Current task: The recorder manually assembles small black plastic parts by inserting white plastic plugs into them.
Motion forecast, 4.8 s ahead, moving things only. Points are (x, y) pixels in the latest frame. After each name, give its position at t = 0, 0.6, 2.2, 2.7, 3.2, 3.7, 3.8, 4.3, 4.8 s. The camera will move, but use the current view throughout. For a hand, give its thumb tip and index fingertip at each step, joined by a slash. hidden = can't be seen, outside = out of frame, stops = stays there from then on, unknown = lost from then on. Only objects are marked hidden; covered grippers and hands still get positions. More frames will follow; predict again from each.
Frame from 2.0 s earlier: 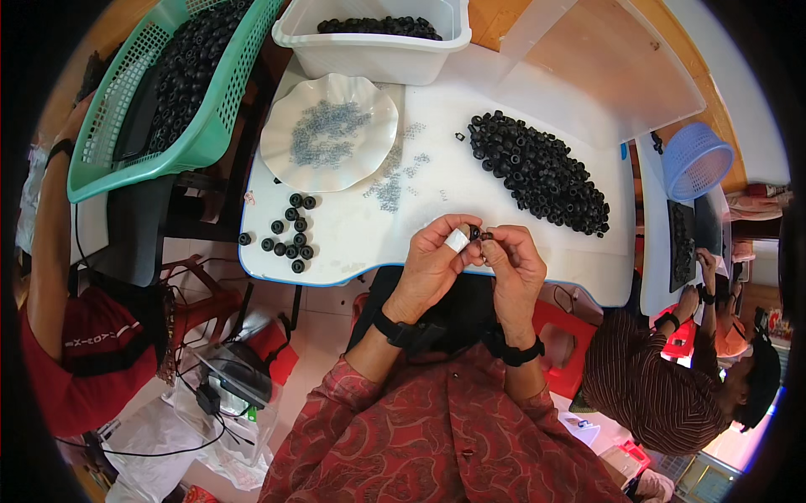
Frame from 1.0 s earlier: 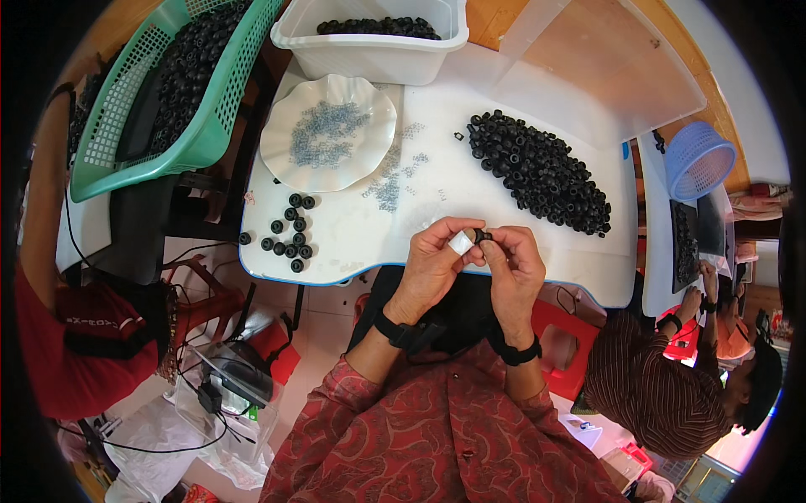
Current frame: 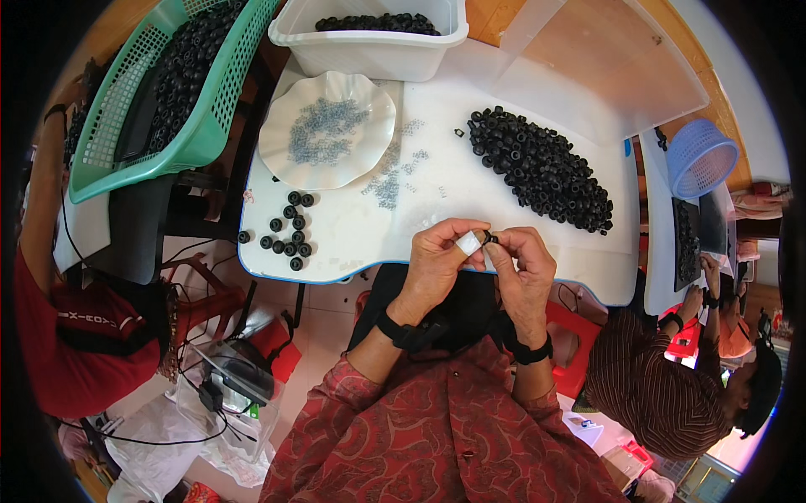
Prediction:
black plastic cap: (486, 236) (483, 235) hidden hidden (470, 246) (451, 226) (444, 212) (408, 36) hidden
left hand: (477, 235)/(485, 225) (471, 232)/(481, 223) (486, 242)/(492, 232) (489, 244)/(494, 234) (465, 244)/(477, 234) (442, 217)/(460, 210) (429, 198)/(452, 197) (402, 21)/(411, 20) (423, 117)/(437, 104)
right hand: (492, 245)/(498, 240) (488, 245)/(495, 234) (493, 251)/(498, 244) (495, 253)/(497, 245) (500, 245)/(495, 233) (484, 242)/(479, 231) (492, 236)/(489, 228) stops

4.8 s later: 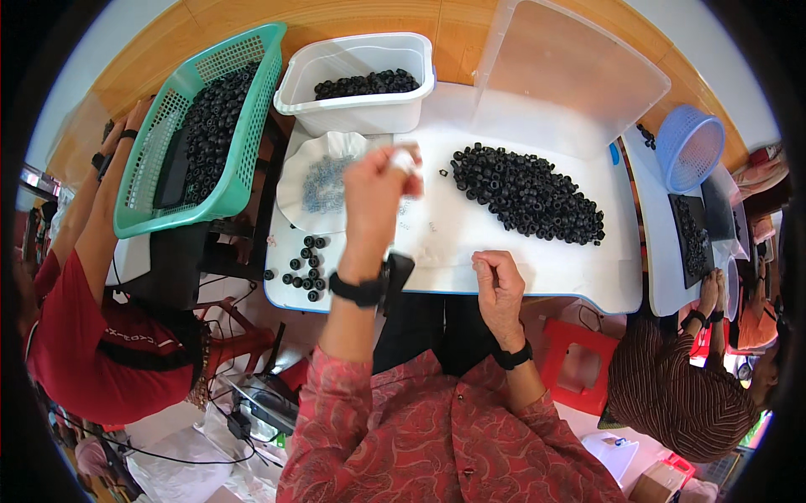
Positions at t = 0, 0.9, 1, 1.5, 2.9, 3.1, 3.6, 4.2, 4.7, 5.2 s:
black plastic cap: hidden hidden hidden hidden (476, 259) (468, 263) (462, 271) (462, 279) (462, 285) (461, 286)
left hand: (404, 165)/(415, 151) (463, 263)/(468, 253) (473, 261)/(477, 253) (489, 222)/(503, 205) (465, 259)/(479, 248) (456, 264)/(470, 253) (449, 273)/(464, 262) (452, 280)/(463, 266) (451, 286)/(461, 273) (449, 283)/(463, 275)
right hand: (483, 261)/(480, 258) (485, 263)/(482, 253) (488, 266)/(485, 255) (517, 259)/(517, 255) (511, 264)/(512, 259) (498, 273)/(499, 266) (488, 281)/(488, 274) (476, 284)/(476, 277) (472, 290)/(474, 284) (472, 287)/(469, 283)

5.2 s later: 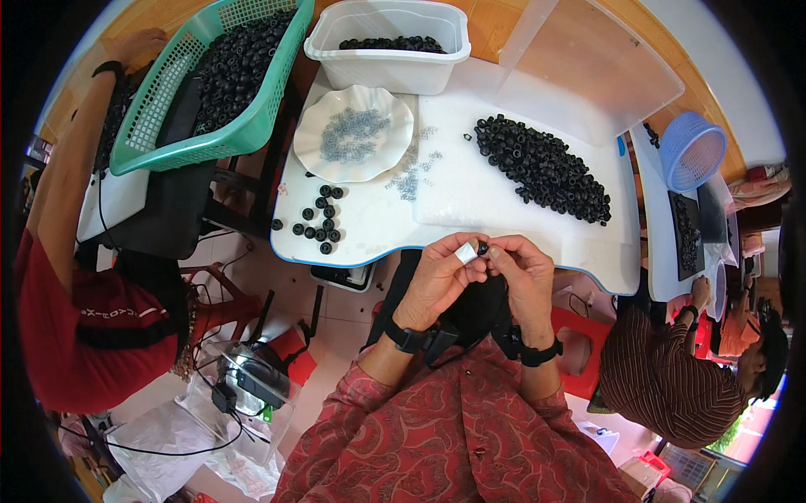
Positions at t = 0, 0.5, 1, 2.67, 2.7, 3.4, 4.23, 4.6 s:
black plastic cap: (482, 248) (476, 242) (475, 235) (474, 231) (474, 232) (479, 229) (477, 221) (479, 222)
small black plastic insert: hidden hidden (529, 203) (489, 222) (489, 222) (487, 224) (488, 226) (491, 235)
left hand: (470, 244)/(483, 238) (468, 240)/(478, 232) (466, 235)/(477, 225) (464, 231)/(475, 221) (463, 231)/(474, 221) (468, 230)/(477, 221) (467, 221)/(478, 213) (469, 221)/(480, 213)
right hand: (494, 249)/(490, 245) (484, 241)/(485, 238) (532, 209)/(536, 207) (496, 226)/(492, 215) (494, 228)/(489, 217) (488, 233)/(487, 221) (491, 233)/(489, 223) (495, 242)/(492, 231)

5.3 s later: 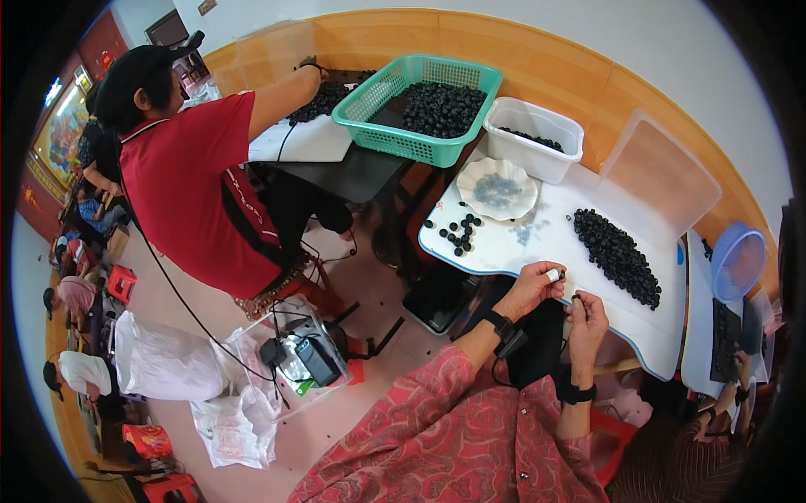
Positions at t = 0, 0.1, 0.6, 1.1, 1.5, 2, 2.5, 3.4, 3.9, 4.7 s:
small black plastic insert: (576, 297) (578, 299) (570, 289) (567, 280) (566, 280) (567, 281) (566, 282) (565, 283) (565, 284) (562, 289)
right hand: (576, 301)/(577, 294) (577, 304)/(578, 297) (571, 296)/(572, 290) (568, 286)/(570, 277) (566, 285)/(568, 276) (566, 287)/(568, 278) (565, 287)/(568, 279) (563, 288)/(567, 281) stops

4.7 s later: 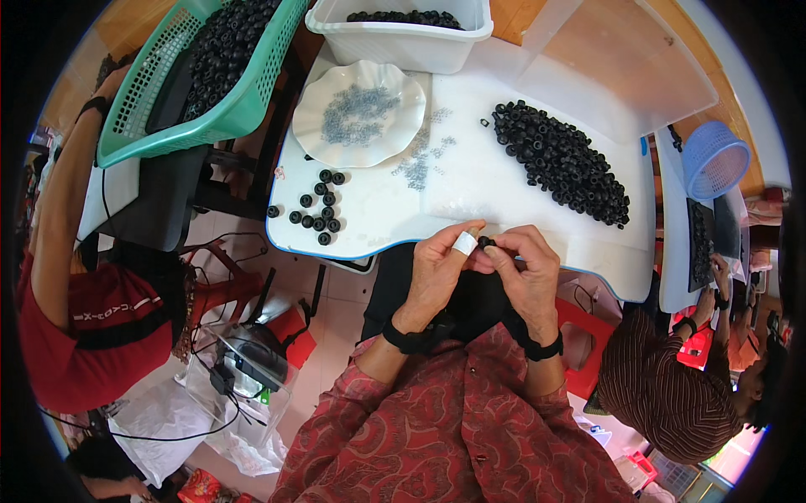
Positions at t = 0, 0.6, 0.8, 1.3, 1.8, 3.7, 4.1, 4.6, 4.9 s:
left hand: (472, 236)/(482, 225) (480, 245)/(485, 235) (481, 245)/(486, 235) (470, 238)/(481, 226) (475, 249)/(485, 233) (463, 252)/(472, 235) (472, 255)/(481, 236) stops
right hand: (493, 248)/(499, 240) (488, 255)/(492, 247) (489, 256)/(489, 247) (486, 246)/(490, 233) (464, 249)/(474, 223) (478, 261)/(477, 246) (488, 256)/(486, 247) (499, 254)/(498, 243) (494, 257)/(496, 244)

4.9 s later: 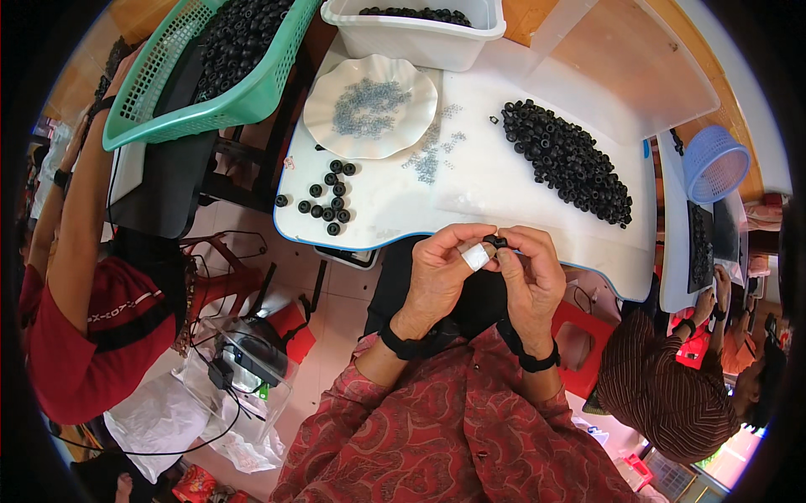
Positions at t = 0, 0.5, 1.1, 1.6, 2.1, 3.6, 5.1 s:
left hand: (484, 250)/(489, 228) (488, 255)/(495, 228) (486, 253)/(492, 227) (482, 248)/(490, 226) (482, 248)/(491, 230) (481, 255)/(487, 238) (466, 243)/(481, 218)
right hand: (504, 251)/(507, 237) (507, 250)/(509, 238) (504, 253)/(507, 235) (505, 249)/(507, 235) (503, 248)/(506, 239) (490, 266)/(492, 248) (501, 259)/(506, 235)

